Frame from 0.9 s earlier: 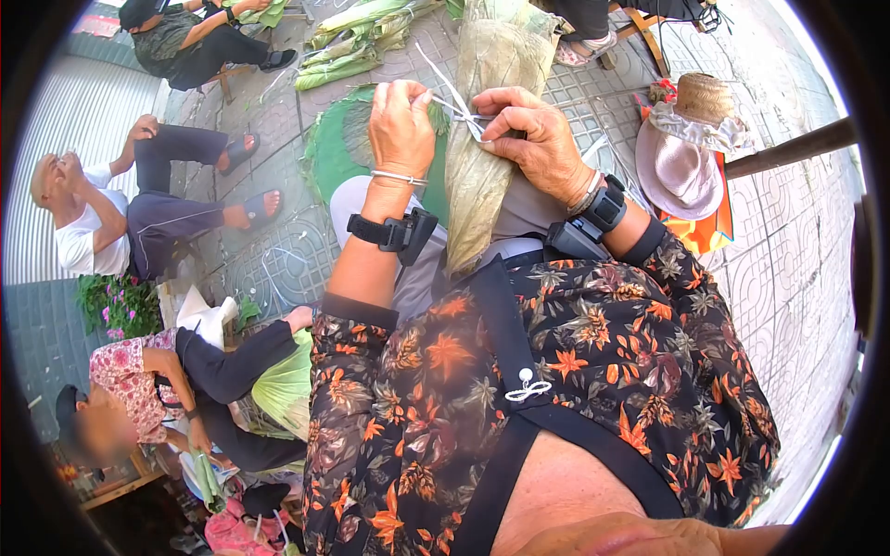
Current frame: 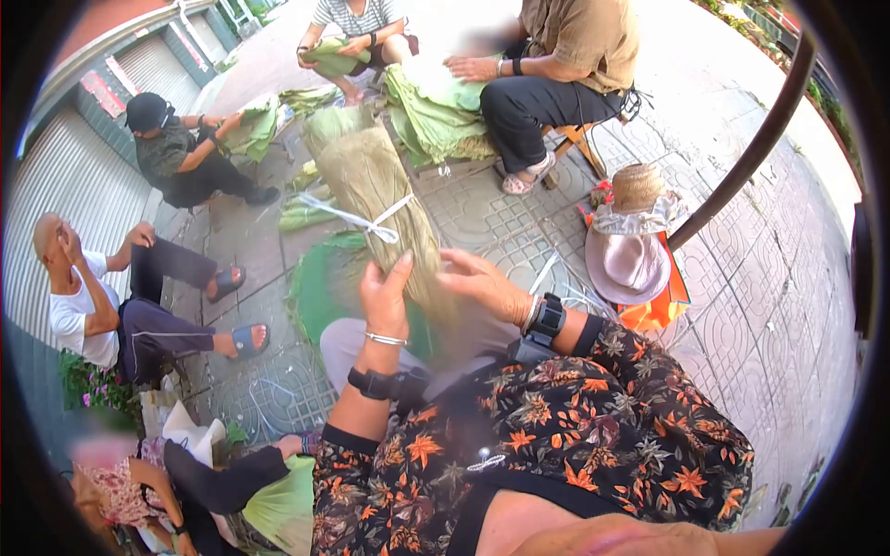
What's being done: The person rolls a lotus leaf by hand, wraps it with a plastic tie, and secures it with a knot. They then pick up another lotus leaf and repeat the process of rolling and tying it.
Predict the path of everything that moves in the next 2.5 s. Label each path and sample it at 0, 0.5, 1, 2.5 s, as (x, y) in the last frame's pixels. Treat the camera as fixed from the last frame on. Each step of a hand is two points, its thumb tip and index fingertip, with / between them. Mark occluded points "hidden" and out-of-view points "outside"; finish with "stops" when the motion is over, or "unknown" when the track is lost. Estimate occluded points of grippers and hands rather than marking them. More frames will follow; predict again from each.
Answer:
rolled brownish lotus leaf bundle with white tie: (385, 220) (392, 222) (422, 205) (487, 150)
left hand: (406, 257)/(401, 245) (432, 262)/(422, 243) (456, 248)/(455, 231) (468, 256)/(468, 239)
right hand: (439, 282)/(431, 258) (445, 288)/(448, 255) (467, 275)/(469, 238) (525, 186)/(522, 176)

